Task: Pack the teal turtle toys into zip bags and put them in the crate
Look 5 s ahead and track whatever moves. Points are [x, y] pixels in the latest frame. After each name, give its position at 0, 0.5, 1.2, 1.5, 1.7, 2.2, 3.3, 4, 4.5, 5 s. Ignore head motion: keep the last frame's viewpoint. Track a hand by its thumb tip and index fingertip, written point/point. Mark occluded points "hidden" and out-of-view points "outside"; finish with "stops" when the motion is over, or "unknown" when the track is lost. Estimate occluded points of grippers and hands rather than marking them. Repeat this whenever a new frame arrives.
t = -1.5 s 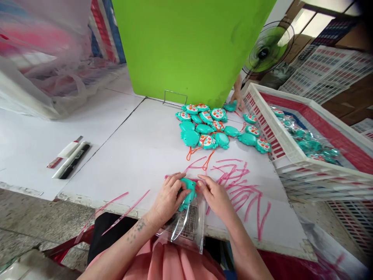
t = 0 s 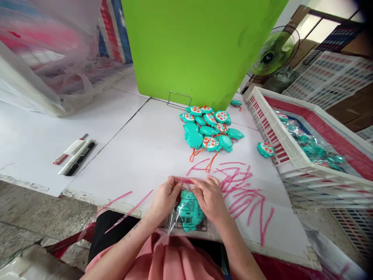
left hand: [181, 182]/[180, 188] [184, 185]/[186, 188] [183, 188]/[188, 192] stops
right hand: [193, 187]/[189, 180] [191, 185]/[185, 176] [206, 173]/[202, 169] [227, 178]/[227, 174] [194, 185]/[196, 178] [213, 175]/[215, 178] [205, 188]/[207, 178] [258, 198]/[256, 191] [204, 187]/[202, 186] [207, 192]/[202, 188]

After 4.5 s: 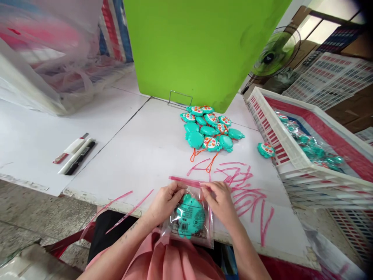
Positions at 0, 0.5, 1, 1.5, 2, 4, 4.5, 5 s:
teal turtle toy: [191, 215] [190, 215] [193, 208] [190, 208] [193, 208] hidden hidden hidden
clear plastic bag: [189, 215] [188, 214] [191, 209] [189, 207] [191, 208] hidden hidden hidden
teal turtle toy: [226, 143] [226, 143] [226, 143] [226, 143] [226, 143] hidden [215, 183] [214, 182]
left hand: [184, 190]/[186, 194] [184, 189]/[186, 193] [179, 188]/[183, 193] [178, 184]/[182, 182] [181, 186]/[184, 179] [185, 195]/[188, 192] [188, 192]/[187, 189] [191, 190]/[188, 187]
right hand: [205, 188]/[203, 186] [208, 193]/[202, 188] [217, 195]/[210, 196] [214, 185]/[206, 183] [213, 188]/[211, 198] unknown

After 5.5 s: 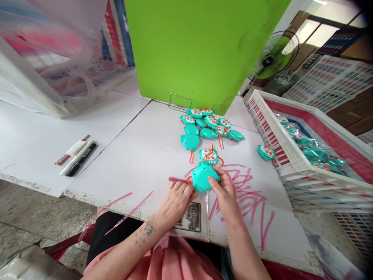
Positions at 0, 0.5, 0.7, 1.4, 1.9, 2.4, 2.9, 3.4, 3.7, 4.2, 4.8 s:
teal turtle toy: [205, 177] [192, 204] [192, 204] [187, 208] [189, 209] [192, 218] [195, 214] [192, 212] stops
pink peel-off strip: hidden hidden hidden hidden hidden hidden [209, 182] [297, 227] [295, 229] [292, 234] [288, 239]
left hand: [195, 196]/[192, 194] [193, 194]/[192, 192] [193, 193]/[191, 193] [185, 184]/[185, 179] [181, 184]/[181, 189] [185, 192]/[189, 195] [185, 190]/[190, 193] unknown
right hand: [211, 177]/[213, 168] [196, 185]/[190, 182] [214, 175]/[210, 168] [204, 183]/[202, 173] [207, 183]/[206, 174] [191, 187]/[187, 173] [216, 178]/[215, 175] [273, 211]/[282, 202] [217, 189]/[213, 182] [269, 202]/[270, 190] [297, 216]/[294, 203]

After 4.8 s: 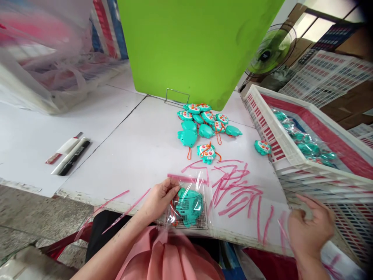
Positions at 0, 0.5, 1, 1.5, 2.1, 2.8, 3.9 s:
clear plastic bag: [188, 202] [186, 204] [189, 204] [190, 204] [187, 206] [184, 211] hidden
left hand: [179, 187]/[178, 192] [179, 187]/[178, 192] [177, 186]/[183, 184] [174, 189]/[176, 196] [173, 182]/[169, 195] [174, 183]/[173, 195] [186, 192]/[185, 192]
right hand: [291, 207]/[288, 195] [202, 185]/[198, 181] [210, 187]/[210, 187] [213, 185]/[210, 187] [205, 188]/[205, 194] [205, 193]/[200, 200] [210, 154]/[213, 144]

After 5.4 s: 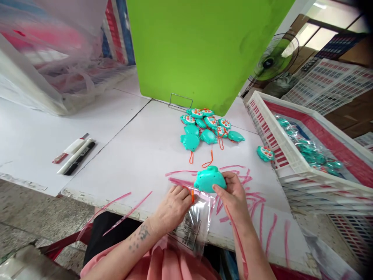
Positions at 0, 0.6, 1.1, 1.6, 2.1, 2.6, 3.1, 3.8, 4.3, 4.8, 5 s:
teal turtle toy: [210, 180] [202, 184] [198, 189] [191, 207] [192, 209] [193, 227] [189, 216] [188, 225] [190, 223] [191, 216] [191, 216]
clear plastic bag: [191, 222] [191, 224] [190, 226] [188, 228] [189, 227] [191, 220] [187, 209] [186, 220] [188, 216] [188, 212] [187, 212]
pink peel-off strip: hidden hidden hidden hidden hidden hidden hidden hidden [202, 191] [264, 223] [273, 232]
left hand: [193, 203]/[195, 200] [192, 203]/[193, 204] [193, 202]/[192, 199] [191, 200]/[192, 199] [190, 196]/[191, 198] [191, 196]/[189, 200] [183, 188]/[183, 191] [187, 197]/[191, 198] [187, 194]/[192, 193] [184, 191]/[185, 190] [185, 194]/[184, 196]
right hand: [216, 186]/[221, 177] [205, 186]/[209, 179] [201, 188]/[201, 178] [198, 193]/[192, 187] [203, 192]/[196, 184] [206, 186]/[202, 172] [211, 185]/[208, 173] [190, 194]/[186, 179] [211, 183]/[211, 176] [269, 211]/[267, 203] [247, 198]/[240, 188]

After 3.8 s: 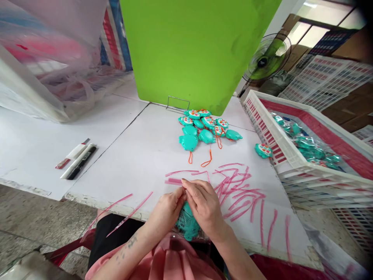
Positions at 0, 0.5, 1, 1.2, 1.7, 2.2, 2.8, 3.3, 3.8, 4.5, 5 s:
teal turtle toy: [188, 221] [190, 220] [192, 215] [192, 215] [191, 215] [192, 215] [193, 210] stops
clear plastic bag: [186, 218] [188, 214] [188, 210] [187, 210] [186, 211] [187, 212] [188, 210] stops
pink peel-off strip: hidden [199, 188] [264, 218] [270, 225] stops
left hand: [187, 196]/[191, 196] [187, 193]/[192, 192] [183, 190]/[185, 189] [184, 193]/[184, 196] [181, 191]/[186, 191] [181, 190]/[185, 188] [179, 188]/[184, 189] [178, 190]/[180, 194] [178, 191]/[179, 195] [178, 188]/[180, 196] [181, 188]/[182, 190]
right hand: [190, 192]/[184, 178] [210, 181]/[209, 174] [269, 207]/[266, 199] [246, 195]/[239, 185] [210, 193]/[205, 189] [208, 193]/[204, 188] [213, 193]/[209, 191] [214, 194]/[212, 196] [214, 193]/[211, 195] [211, 191]/[207, 191] [210, 190]/[208, 194]

